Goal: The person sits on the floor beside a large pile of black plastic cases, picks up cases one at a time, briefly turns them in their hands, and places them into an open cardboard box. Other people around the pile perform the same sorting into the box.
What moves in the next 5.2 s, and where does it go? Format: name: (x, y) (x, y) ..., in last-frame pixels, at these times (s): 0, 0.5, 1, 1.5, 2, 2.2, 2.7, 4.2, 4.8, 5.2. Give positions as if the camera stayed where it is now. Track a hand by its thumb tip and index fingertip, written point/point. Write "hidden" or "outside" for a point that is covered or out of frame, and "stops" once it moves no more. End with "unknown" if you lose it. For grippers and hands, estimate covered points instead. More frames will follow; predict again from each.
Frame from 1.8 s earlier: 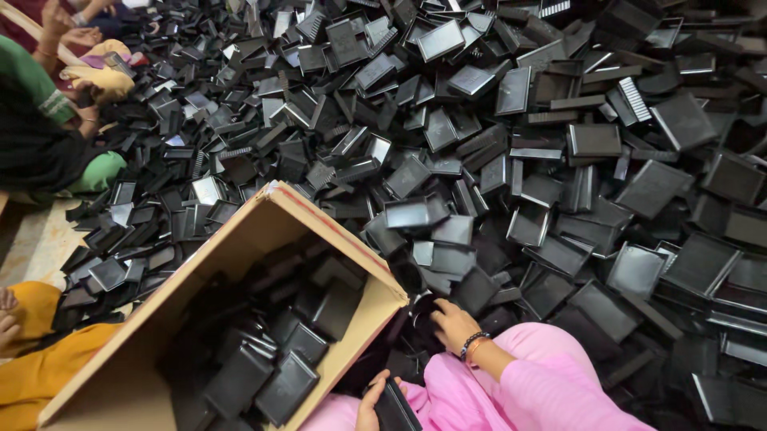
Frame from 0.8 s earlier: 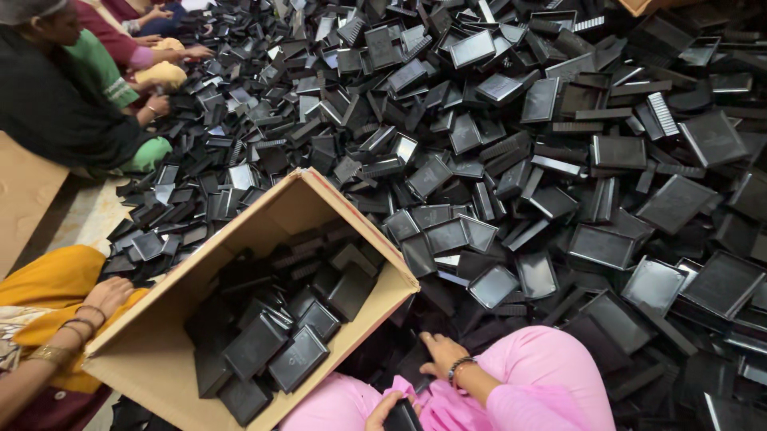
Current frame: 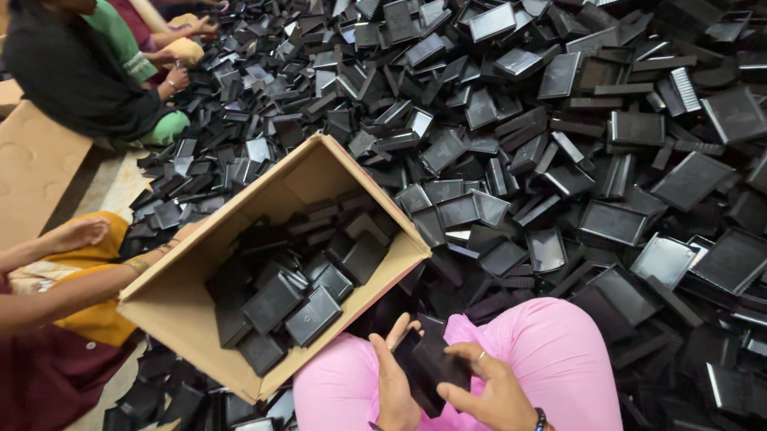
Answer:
black plastic case: (424, 371) (413, 364) (310, 252) (310, 252) (310, 252) (310, 252) (310, 252) (310, 252) (310, 252) hidden
black plastic case: hidden hidden hidden (420, 333) (430, 372) (434, 380) (433, 385) (432, 379) (400, 340) (317, 258)
left hand: (377, 341)/(410, 321) (406, 338)/(399, 313) (414, 340)/(430, 341) (420, 334)/(416, 312) (413, 340)/(422, 342) (419, 342)/(428, 346) (416, 345)/(428, 351) (381, 331)/(418, 320) (359, 323)/(369, 332) (397, 334)/(427, 350)
right hand: (446, 391)/(447, 353) (453, 381)/(442, 348) (444, 301)/(455, 297) (434, 333)/(443, 338) (504, 278)/(504, 278) (492, 282)/(494, 267) (456, 312)/(455, 290) (439, 395)/(438, 353) (443, 361)/(438, 343) (435, 334)/(448, 332)

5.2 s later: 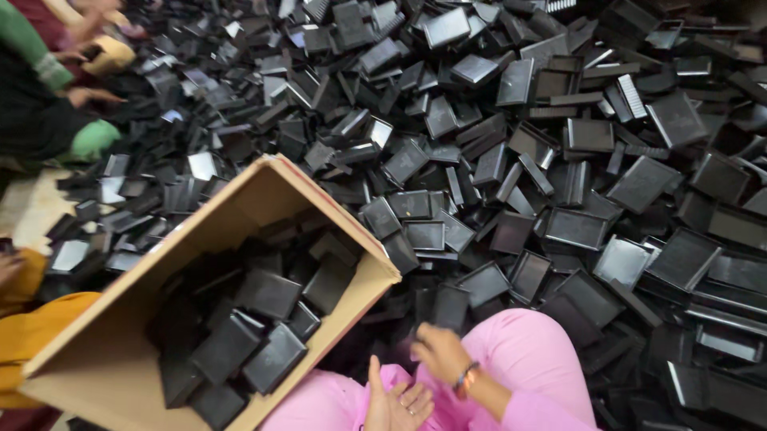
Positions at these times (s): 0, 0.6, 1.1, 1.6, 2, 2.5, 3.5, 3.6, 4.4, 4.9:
black plastic case: hidden (419, 401) (409, 384) (407, 389) (398, 391) (235, 296) stops
black plastic case: hidden hidden hidden hidden (436, 329) (423, 337) (395, 392) (395, 389) (366, 372) (318, 304)
black plastic case half: hidden hidden hidden hidden hidden hidden (442, 290) (430, 304) hidden hidden
left hand: (369, 354)/(401, 368) (397, 355)/(419, 359) (359, 356)/(394, 348) (360, 358)/(395, 348) (353, 364)/(377, 367) (346, 348)/(384, 356) (354, 358)/(390, 348) (355, 354)/(390, 343) (325, 369)/(337, 365) (387, 352)/(398, 353)
right hand: (408, 351)/(420, 347) (505, 280)/(511, 265) (425, 428)/(419, 379) (423, 422)/(416, 379) outside/(413, 391) (424, 325)/(443, 314) (438, 320)/(445, 284) (424, 335)/(436, 302) (419, 391)/(412, 362) (420, 388)/(421, 375)

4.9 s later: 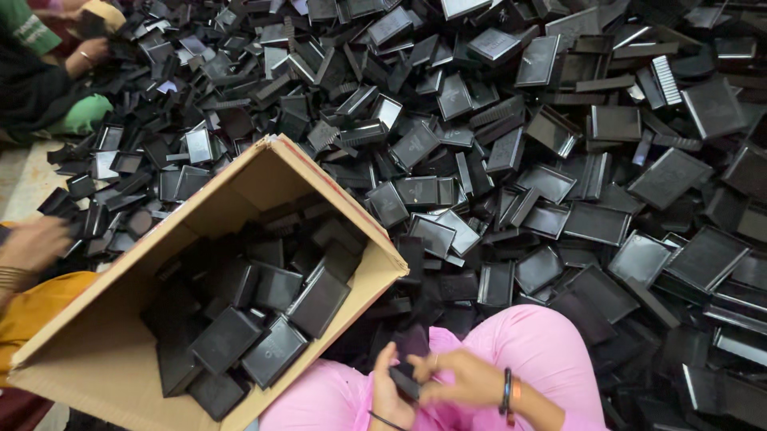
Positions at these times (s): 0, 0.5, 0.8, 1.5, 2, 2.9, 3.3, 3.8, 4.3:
black plastic case: (405, 381) (412, 403) (420, 396) (413, 375) (288, 400) (288, 400) (288, 400) (288, 400) (298, 396)
black plastic case: hidden hidden hidden hidden hidden (422, 387) (415, 360) (352, 337) (270, 349)
black plastic case half: hidden (429, 315) (425, 344) hidden hidden hidden hidden hidden hidden
left hand: (389, 340)/(400, 341) (394, 349)/(406, 348) (394, 334)/(419, 332) (379, 343)/(386, 353) (352, 337)/(387, 345) (410, 335)/(420, 339) (370, 331)/(399, 316) (342, 330)/(352, 312) (330, 402)/(277, 380)
right hand: (423, 380)/(424, 367) (442, 319)/(448, 301) (429, 384)/(437, 339) (426, 411)/(422, 374) (429, 266)/(423, 261) (446, 345)/(450, 327) (429, 390)/(429, 356) (429, 355)/(424, 334) (403, 290)/(417, 263)

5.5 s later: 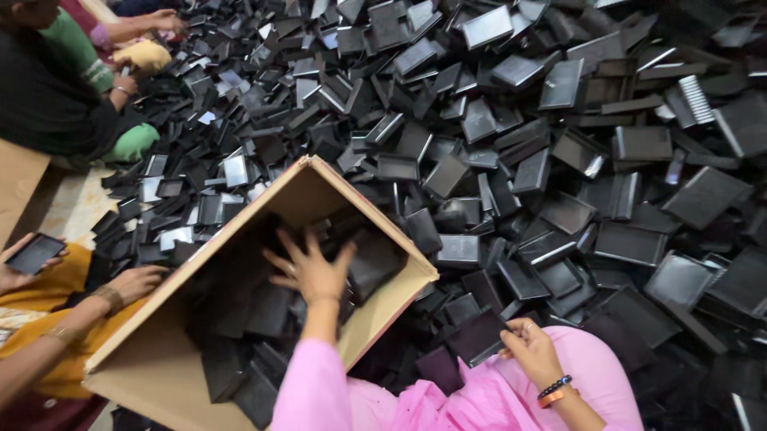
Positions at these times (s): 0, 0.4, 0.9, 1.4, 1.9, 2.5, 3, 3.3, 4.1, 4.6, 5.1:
black plastic case: (479, 339) (468, 387) (418, 409) (444, 386) (442, 387) (414, 387) (261, 286) stops
black plastic case: hidden hidden hidden hidden hidden hidden hidden (441, 373) (408, 400) (425, 398) (435, 388)
left hand: (356, 245)/(308, 221) (387, 313)/(376, 292) (399, 377)/(408, 366) (398, 362)/(411, 344) (422, 388)/(415, 360) (395, 371)/(396, 362) (420, 366)/(455, 386) (430, 382)/(423, 363) (384, 365)/(394, 353) (382, 365)/(417, 353) (386, 367)/(415, 352)
right hand: (495, 324)/(495, 317) (481, 366)/(477, 356) (451, 330)/(448, 322) (449, 411)/(450, 376) (442, 408)/(444, 377) (453, 385)/(447, 372) (481, 368)/(487, 366) (446, 352)/(442, 344) (492, 284)/(515, 268) (470, 342)/(477, 318) (443, 415)/(439, 378)

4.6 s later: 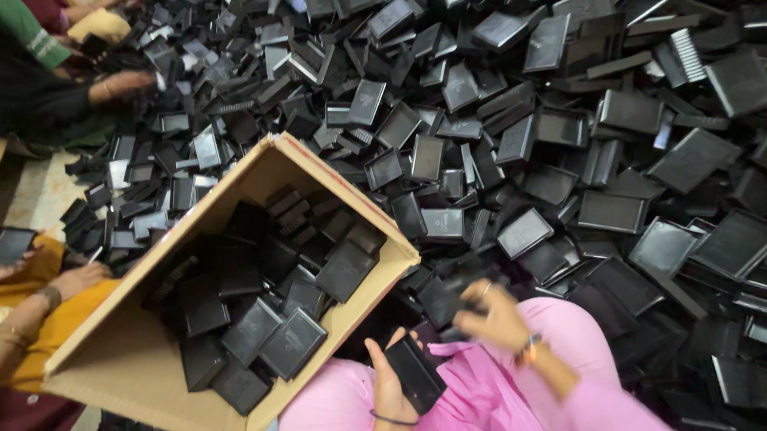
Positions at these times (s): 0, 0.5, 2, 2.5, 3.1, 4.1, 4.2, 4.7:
black plastic case: hidden hidden (398, 381) (433, 396) (420, 379) (321, 294) stops
black plastic case: hidden hidden hidden hidden hidden (386, 365) (393, 380) (426, 374)
left hand: (370, 344)/(406, 329) (374, 346)/(403, 329) (392, 361)/(381, 348) (417, 341)/(434, 338) (368, 340)/(409, 336) (385, 355)/(372, 334) (380, 363)/(378, 340) (407, 330)/(419, 333)
right hand: (457, 317)/(463, 293) (431, 390)/(427, 354) (420, 291)/(412, 276) (451, 370)/(463, 325) outside/(435, 373) (422, 340)/(430, 331) (414, 335)/(426, 319) (435, 363)/(444, 317)

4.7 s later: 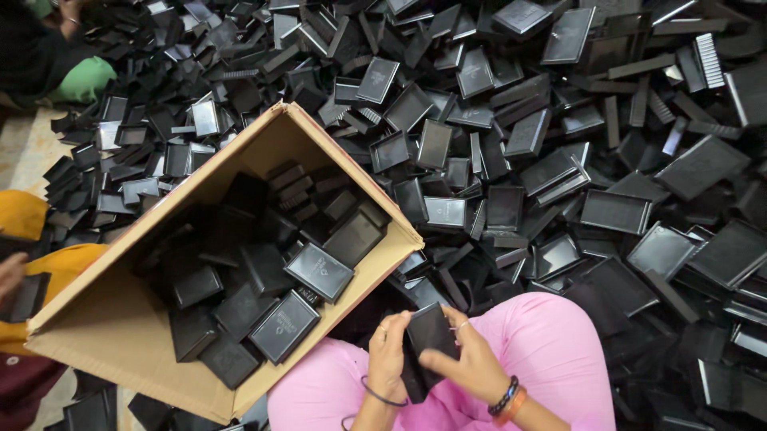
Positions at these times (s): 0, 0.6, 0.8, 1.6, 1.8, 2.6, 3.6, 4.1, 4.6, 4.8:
black plastic case: (419, 359) (401, 356) (419, 353) (270, 251) stops
black plastic case: hidden hidden hidden hidden hidden (385, 377) (403, 356) (308, 314) (331, 218) (331, 218)
left hand: (401, 315)/(412, 319) (356, 326)/(391, 310) (371, 327)/(400, 312) (369, 318)/(400, 323) (399, 336)/(419, 342) (361, 343)/(376, 331) (353, 320)/(389, 315) (289, 338)/(281, 326) (375, 329)/(402, 330) (370, 331)/(380, 313)
right hand: (428, 349)/(439, 305) (422, 362)/(427, 319) (415, 368)/(419, 328) (407, 271)/(402, 270) (403, 270)/(407, 266) (380, 274)/(385, 260) (412, 390)/(409, 348) (402, 337)/(405, 322) (410, 372)/(410, 357) (413, 266)/(414, 260)

